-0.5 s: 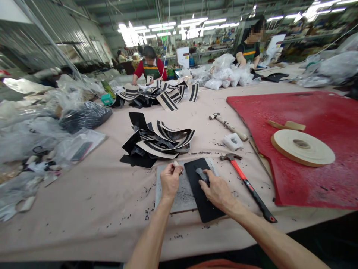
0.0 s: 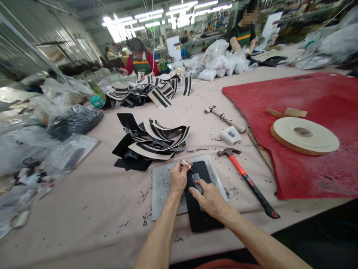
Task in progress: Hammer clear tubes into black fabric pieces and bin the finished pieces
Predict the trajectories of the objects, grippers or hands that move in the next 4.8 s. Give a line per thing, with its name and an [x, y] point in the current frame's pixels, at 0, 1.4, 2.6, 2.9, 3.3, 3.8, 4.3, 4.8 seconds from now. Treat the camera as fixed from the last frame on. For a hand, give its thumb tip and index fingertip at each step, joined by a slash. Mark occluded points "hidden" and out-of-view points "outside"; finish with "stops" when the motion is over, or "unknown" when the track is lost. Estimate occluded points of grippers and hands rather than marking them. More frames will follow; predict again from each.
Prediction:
claw hammer with orange and black handle: [247, 178] [237, 164] [247, 173] stops
small metal punch tool: [185, 164] [193, 168] [194, 169] [193, 169] [175, 155] [171, 167] [167, 176] [161, 176]
black fabric piece with clear-wrapped handle: [169, 134] [169, 134] [169, 134] [169, 134] [169, 134] [169, 134] [169, 136] [191, 173]
left hand: [188, 164]/[188, 162] [195, 168]/[197, 168] [196, 170]/[198, 168] [196, 169]/[197, 170] [182, 153]/[183, 157] unknown
right hand: [192, 188]/[194, 183] [228, 166]/[232, 173] [243, 171]/[246, 175] [200, 187]/[194, 183] [200, 187]/[194, 186] unknown

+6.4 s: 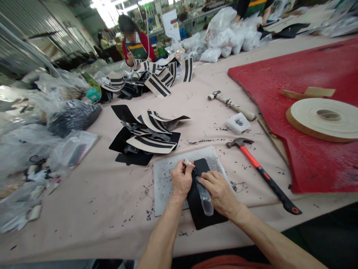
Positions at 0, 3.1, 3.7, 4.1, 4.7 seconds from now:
small metal punch tool: [187, 164] hidden [171, 165] [193, 157] [193, 158]

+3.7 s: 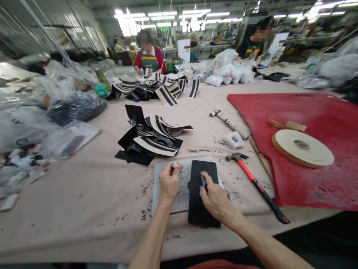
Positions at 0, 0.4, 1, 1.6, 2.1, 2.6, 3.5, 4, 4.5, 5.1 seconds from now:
claw hammer with orange and black handle: [253, 182] [253, 182] [253, 182] [253, 184] [238, 179] [246, 164] [245, 181] stops
small metal punch tool: [174, 167] [194, 163] [193, 164] [197, 167] [198, 170] [199, 168] [199, 170] [186, 175] [171, 180] [175, 177]
black fabric piece with clear-wrapped handle: [204, 193] [202, 197] [203, 196] [205, 197] [205, 197] [205, 197] [206, 198] [136, 264] outside hidden
left hand: [180, 165]/[179, 164] [197, 163]/[196, 162] [197, 164]/[196, 163] [199, 168]/[201, 167] [200, 169]/[202, 169] stops
right hand: [203, 185]/[202, 173] [205, 194]/[198, 180] [202, 194]/[200, 181] [249, 181]/[250, 181] [231, 174]/[235, 178] [236, 168]/[241, 174] [204, 183]/[199, 178] unknown

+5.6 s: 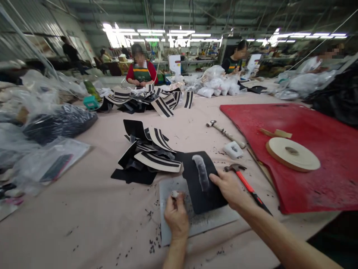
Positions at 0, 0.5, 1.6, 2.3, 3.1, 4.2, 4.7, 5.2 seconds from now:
claw hammer with orange and black handle: [251, 191] [251, 191] [251, 191] [257, 199] [248, 187] [252, 190] stops
small metal punch tool: [175, 196] [181, 190] [199, 182] [202, 187] [202, 185] [175, 171] [177, 189] [176, 188]
black fabric piece with clear-wrapped handle: [202, 182] [214, 213] [212, 220] [212, 220] [212, 220] [228, 195] [211, 184] [198, 176]
left hand: [180, 193]/[178, 193] [187, 189]/[183, 186] [202, 184]/[201, 184] [204, 188]/[205, 185] [205, 189]/[206, 187] [181, 171]/[180, 172] [183, 190]/[179, 189] [181, 188]/[178, 187]
right hand: [208, 173]/[205, 178] [220, 205]/[213, 186] [212, 202]/[205, 200] [243, 183]/[244, 186] [237, 187]/[242, 192] [229, 180]/[219, 182] unknown

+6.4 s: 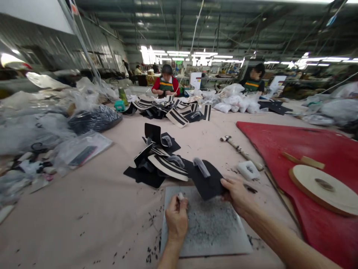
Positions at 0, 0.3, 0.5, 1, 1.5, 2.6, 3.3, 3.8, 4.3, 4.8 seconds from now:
claw hammer with orange and black handle: [258, 207] [258, 207] [258, 207] [258, 207] [258, 207] [269, 223] [255, 213] [259, 214] stops
small metal punch tool: [181, 198] [180, 199] [181, 200] [201, 187] [200, 189] [205, 195] [205, 196] [193, 198] [180, 200] [166, 203]
black fabric piece with clear-wrapped handle: [205, 177] [218, 222] [219, 226] [215, 236] [218, 234] [220, 239] [220, 239] [218, 237] [215, 235] [219, 215]
left hand: [185, 199]/[184, 201] [185, 200]/[182, 199] [188, 199]/[184, 198] [204, 188]/[202, 187] [203, 189]/[202, 189] [208, 196]/[208, 196] [212, 199]/[211, 202] unknown
right hand: [220, 180]/[219, 185] [238, 248]/[237, 251] [236, 227]/[233, 207] [217, 216]/[206, 212] [217, 215]/[209, 215] [254, 205]/[254, 212] [242, 211]/[242, 211] unknown

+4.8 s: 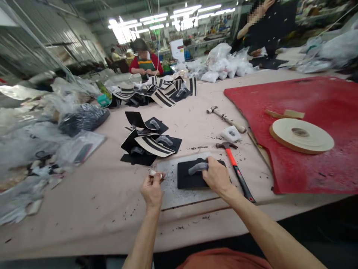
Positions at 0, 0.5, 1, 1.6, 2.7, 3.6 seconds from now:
claw hammer with orange and black handle: [235, 167] [235, 167] [235, 167] [235, 167] [216, 169] [243, 170]
small metal punch tool: [154, 174] [175, 164] [177, 164] [179, 166] [183, 168] [184, 168]
black fabric piece with clear-wrapped handle: [199, 174] [193, 193] stops
left hand: [158, 172]/[158, 173] [177, 163]/[177, 163] [180, 163]/[181, 164] [183, 166]/[183, 166] [186, 168]/[187, 168] [187, 169]/[187, 168]
right hand: [206, 169]/[206, 164] [189, 187]/[195, 195] [188, 192]/[193, 181] [207, 182]/[209, 177] [209, 167]/[216, 170] [216, 170]/[217, 163]

